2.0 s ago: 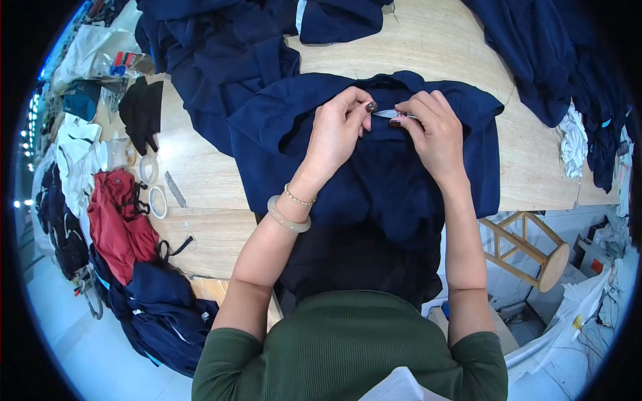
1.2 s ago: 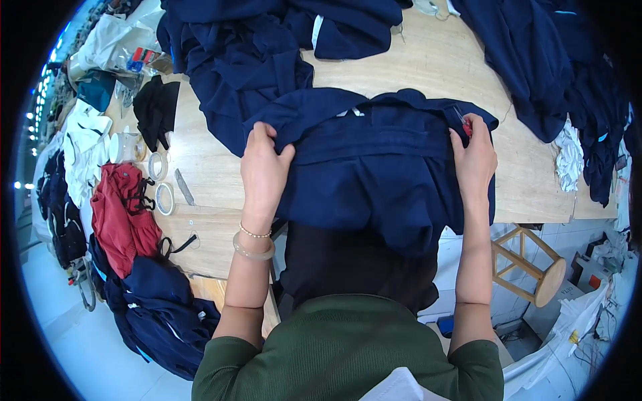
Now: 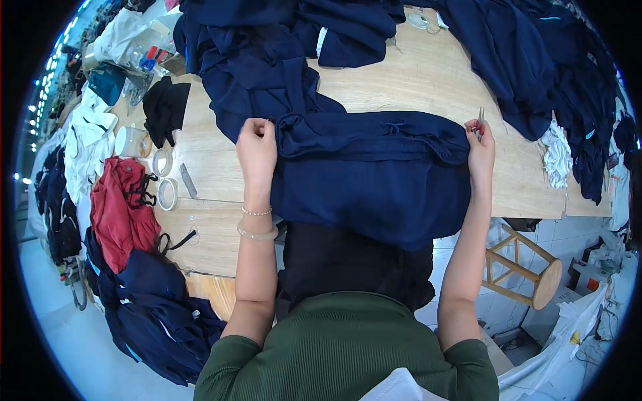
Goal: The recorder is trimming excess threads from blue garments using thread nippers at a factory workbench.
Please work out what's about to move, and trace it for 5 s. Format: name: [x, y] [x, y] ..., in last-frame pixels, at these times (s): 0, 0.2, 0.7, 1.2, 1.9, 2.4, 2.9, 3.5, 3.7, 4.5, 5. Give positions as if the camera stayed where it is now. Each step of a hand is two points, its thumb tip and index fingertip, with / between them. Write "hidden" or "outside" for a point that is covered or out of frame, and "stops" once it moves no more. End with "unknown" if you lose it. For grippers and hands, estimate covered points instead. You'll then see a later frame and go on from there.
navy blue drawstring pants: [369, 178] [374, 179] [375, 187] [379, 180] [374, 179] [374, 178] [364, 166] [379, 171] [382, 170] [378, 174] [377, 174]
red-handled thread nippers: [480, 126] [492, 126] [425, 158] [423, 149] [388, 142] [385, 139] [440, 128] [449, 108] [458, 112] [408, 129] [432, 110]
left hand: [265, 122]/[267, 124] [285, 118]/[285, 110] [362, 176]/[364, 151] [359, 155]/[360, 153] [354, 126]/[358, 127] [359, 127]/[360, 129] [390, 206]/[397, 204] [375, 126]/[370, 123] [370, 137]/[367, 134] [375, 120]/[374, 117] [383, 131]/[383, 121]
right hand: [467, 129]/[466, 125] [481, 129]/[478, 122] [412, 157]/[406, 153] [410, 150]/[405, 144] [386, 147]/[397, 142] [387, 143]/[393, 138] [437, 134]/[445, 126] [446, 112]/[448, 107] [454, 116]/[456, 111] [403, 133]/[396, 123] [416, 117]/[415, 115]

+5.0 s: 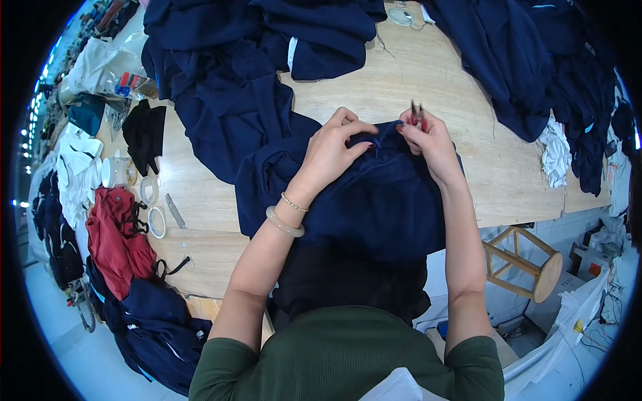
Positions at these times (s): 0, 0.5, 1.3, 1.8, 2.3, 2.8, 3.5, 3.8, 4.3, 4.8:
navy blue drawstring pants: [361, 192] [358, 194] [364, 196] [365, 197] [365, 197] [358, 197] [361, 196] [367, 198] [357, 198] [347, 200]
red-handled thread nippers: [417, 118] [475, 113] [404, 142] [392, 155] [390, 152] [397, 143] [489, 134] [505, 150] [476, 157] [380, 200]
left hand: [365, 144]/[365, 134] [279, 103]/[259, 93] [364, 144]/[363, 138] [368, 141]/[367, 135] [367, 142]/[368, 134] [320, 106]/[321, 100] [328, 131]/[329, 130] [338, 135]/[339, 140] [320, 165]/[326, 149] [298, 122]/[304, 123]
right hand: [399, 127]/[399, 124] [450, 107]/[455, 94] [402, 149]/[411, 143] [391, 160]/[401, 154] [391, 158]/[400, 150] [395, 151]/[405, 147] [484, 141]/[484, 131] [501, 157]/[499, 148] [449, 151]/[449, 148] [378, 195]/[372, 186]

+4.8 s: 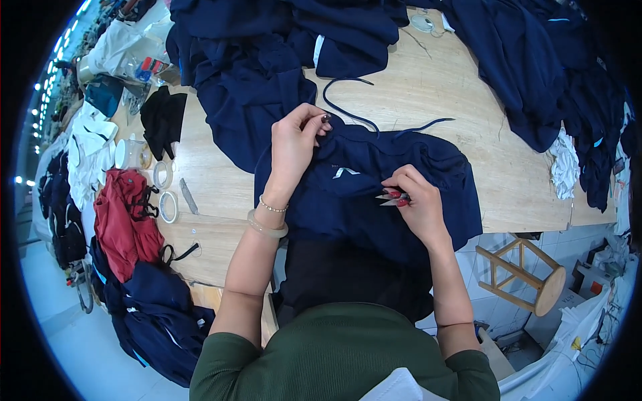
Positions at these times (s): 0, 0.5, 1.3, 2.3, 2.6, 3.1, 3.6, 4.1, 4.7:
navy blue drawstring pants: [363, 195] [356, 197] [354, 198] [365, 194] [359, 195] [349, 200] [352, 197] [337, 193] [343, 195]
red-handled thread nippers: [395, 198] [386, 142] [349, 132] [419, 123] [429, 131] [372, 141] [369, 134] [362, 194] [363, 142]
left hand: [321, 117]/[327, 118] [318, 113]/[324, 116] [324, 113]/[328, 115] [309, 117]/[316, 112] [224, 126]/[209, 107] [294, 138]/[286, 126] [268, 130]/[268, 133] [265, 133]/[266, 136] [268, 132]/[275, 136]
right hand: [393, 193]/[388, 184] [380, 150]/[397, 137] [350, 137]/[361, 131] [415, 128]/[425, 129] [419, 131]/[428, 126] [358, 144]/[362, 143] [356, 141]/[353, 124] [360, 161]/[370, 173] [348, 152]/[360, 141]

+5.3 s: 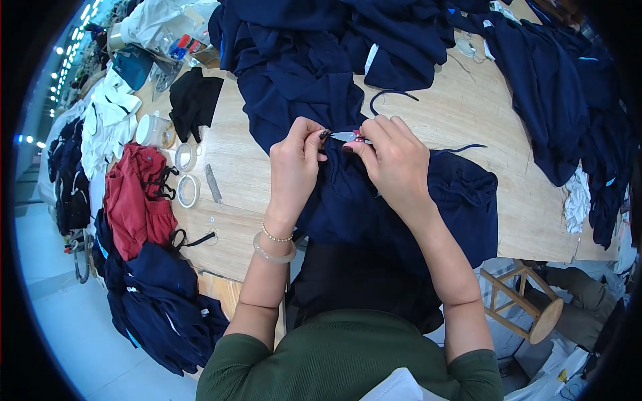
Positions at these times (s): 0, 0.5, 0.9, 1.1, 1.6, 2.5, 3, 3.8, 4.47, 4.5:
navy blue drawstring pants: [373, 211] [374, 211] [373, 212] [385, 205] [409, 211] [413, 209] [423, 213] [421, 212] [412, 223] [412, 223]
red-handled thread nippers: [353, 137] [352, 139] [354, 136] [437, 123] [493, 159] [510, 181] [502, 181] [497, 180] [460, 200] [459, 200]
left hand: [319, 129]/[320, 133] [320, 128]/[321, 134] [314, 126]/[317, 131] [258, 114]/[270, 118] [429, 157]/[436, 146] [454, 178]/[450, 167] [448, 171]/[446, 170] [445, 167]/[440, 167] [442, 193]/[442, 190] [442, 193]/[442, 191]
right hand: [351, 145]/[366, 140] [349, 146]/[367, 142] [353, 143]/[371, 138] [431, 125]/[435, 121] [483, 157]/[472, 155] [498, 176]/[491, 171] [509, 177]/[497, 177] [502, 178]/[492, 179] [462, 199]/[460, 210] [460, 199]/[458, 210]

